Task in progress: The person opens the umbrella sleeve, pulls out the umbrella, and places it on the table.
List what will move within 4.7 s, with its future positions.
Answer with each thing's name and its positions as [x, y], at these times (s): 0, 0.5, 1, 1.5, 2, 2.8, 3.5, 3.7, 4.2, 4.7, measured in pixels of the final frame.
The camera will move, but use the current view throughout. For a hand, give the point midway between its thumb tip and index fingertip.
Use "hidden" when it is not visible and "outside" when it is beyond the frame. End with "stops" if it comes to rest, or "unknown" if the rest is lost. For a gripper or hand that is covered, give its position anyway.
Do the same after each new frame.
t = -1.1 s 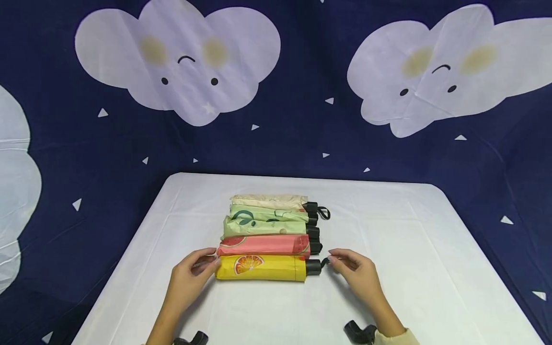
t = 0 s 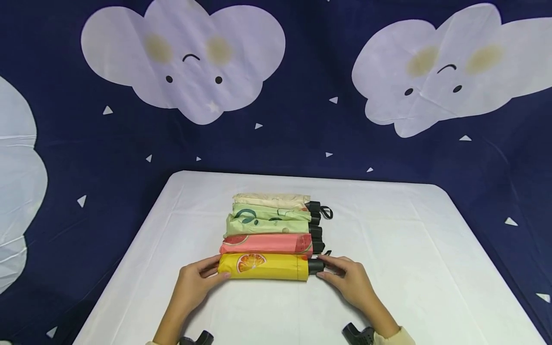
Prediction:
yellow orange-print umbrella sleeve: [264, 267] [265, 268] [269, 262] [283, 237] [288, 231] [270, 230] [254, 233] [251, 236] [236, 239] [224, 250]
black and yellow folded umbrella: [315, 266] [317, 267] [325, 265] [349, 241] [355, 233] [346, 235] [344, 239] [346, 240] [349, 242] [356, 251]
left hand: [227, 265] [229, 267] [228, 259] [250, 233] [254, 228] [238, 229] [220, 235] [215, 239] [199, 245] [188, 256]
right hand: [319, 266] [322, 266] [327, 265] [347, 240] [351, 233] [363, 235] [379, 238] [383, 240] [398, 245] [411, 256]

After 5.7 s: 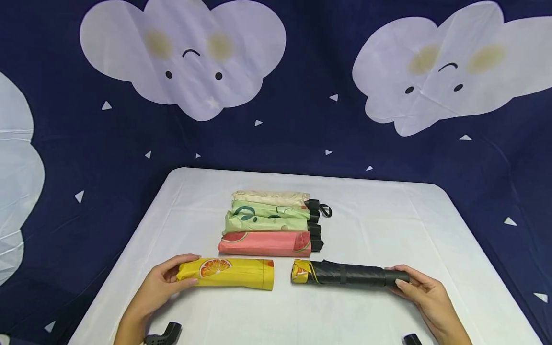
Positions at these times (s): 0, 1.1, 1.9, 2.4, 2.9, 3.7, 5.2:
pink watermelon-print umbrella sleeve: [265, 243] [265, 243] [265, 243] [265, 243] [270, 236] [268, 241] [282, 225]
black and pink folded umbrella: [317, 244] [317, 244] [317, 244] [317, 244] [316, 242] [317, 244] [334, 231]
left hand: [197, 270] [202, 277] [211, 229] [226, 237] [229, 241] [229, 241] [229, 228]
right hand: [398, 275] [395, 285] [361, 236] [320, 241] [320, 243] [320, 244] [335, 230]

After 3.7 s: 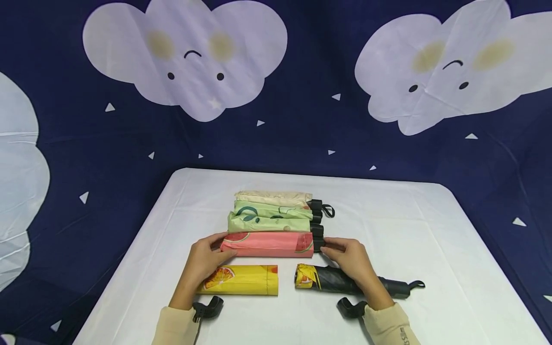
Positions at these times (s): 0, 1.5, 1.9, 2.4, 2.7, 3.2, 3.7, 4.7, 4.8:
pink watermelon-print umbrella sleeve: [267, 244] [274, 232] [281, 224] [282, 230] [281, 230] [273, 228] [260, 228] [246, 230] [245, 230]
black and pink folded umbrella: [319, 245] [335, 232] [349, 226] [353, 232] [353, 231] [352, 232] [347, 233] stops
left hand: [232, 241] [232, 228] [236, 219] [249, 226] [247, 226] [239, 225] [226, 227] [210, 229] [208, 229]
right hand: [323, 245] [338, 231] [346, 226] [347, 233] [347, 231] [354, 229] [367, 230] [387, 232] [389, 233]

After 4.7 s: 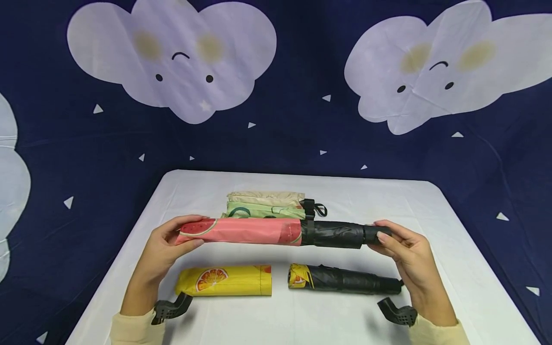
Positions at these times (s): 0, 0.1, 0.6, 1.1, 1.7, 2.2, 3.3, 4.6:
pink watermelon-print umbrella sleeve: [239, 231] [237, 231] [233, 233] [217, 236] [216, 244] [225, 254] [231, 256] [233, 256]
black and pink folded umbrella: [340, 234] [340, 234] [346, 235] [353, 239] [356, 251] [347, 257] [343, 257] [336, 257]
left hand: [202, 230] [200, 231] [190, 234] [180, 237] [183, 244] [194, 254] [200, 255] [229, 223]
right hand: [378, 230] [380, 231] [392, 233] [410, 241] [412, 250] [394, 256] [399, 257] [315, 226]

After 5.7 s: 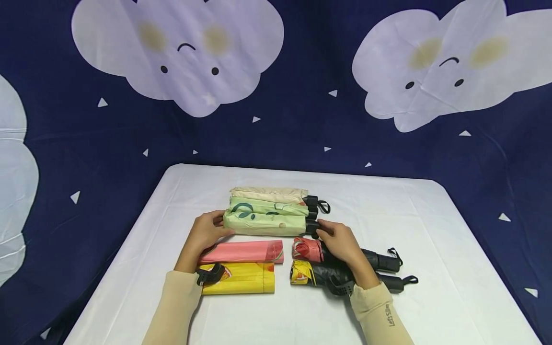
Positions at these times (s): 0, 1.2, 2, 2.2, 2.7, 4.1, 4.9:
light green leaf-print umbrella sleeve: [265, 223] [267, 208] [276, 211] [280, 210] [276, 206] [247, 204] [222, 207]
black and green folded umbrella: [311, 226] [321, 211] [341, 215] [348, 213] [347, 210] stops
left hand: [231, 221] [228, 206] [234, 207] [238, 208] [235, 206] [205, 204] [182, 211]
right hand: [319, 224] [329, 207] [339, 210] [346, 209] [349, 204] [377, 204] [408, 211]

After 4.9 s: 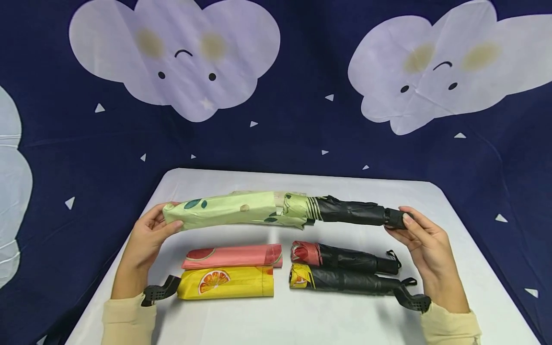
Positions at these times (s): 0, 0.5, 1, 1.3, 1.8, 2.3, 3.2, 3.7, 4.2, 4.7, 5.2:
light green leaf-print umbrella sleeve: [221, 211] [222, 222] [231, 234] [233, 235] [234, 235] stops
black and green folded umbrella: [343, 211] [350, 228] [342, 236] [341, 238] [342, 240] [353, 241] stops
umbrella in green swirl-print sleeve: hidden [272, 212] [272, 212] [272, 212] [272, 212] [272, 212] [271, 214] [271, 213] [272, 207] [273, 194] [281, 192]
left hand: [181, 216] [187, 226] [199, 235] [203, 235] [201, 234] [210, 204] [234, 206] [235, 209] [233, 205] [230, 189] [230, 187]
right hand: [404, 213] [405, 227] [390, 237] [386, 241] [386, 241] [384, 212] [316, 214] [313, 216] [317, 209] [322, 192] [337, 190]

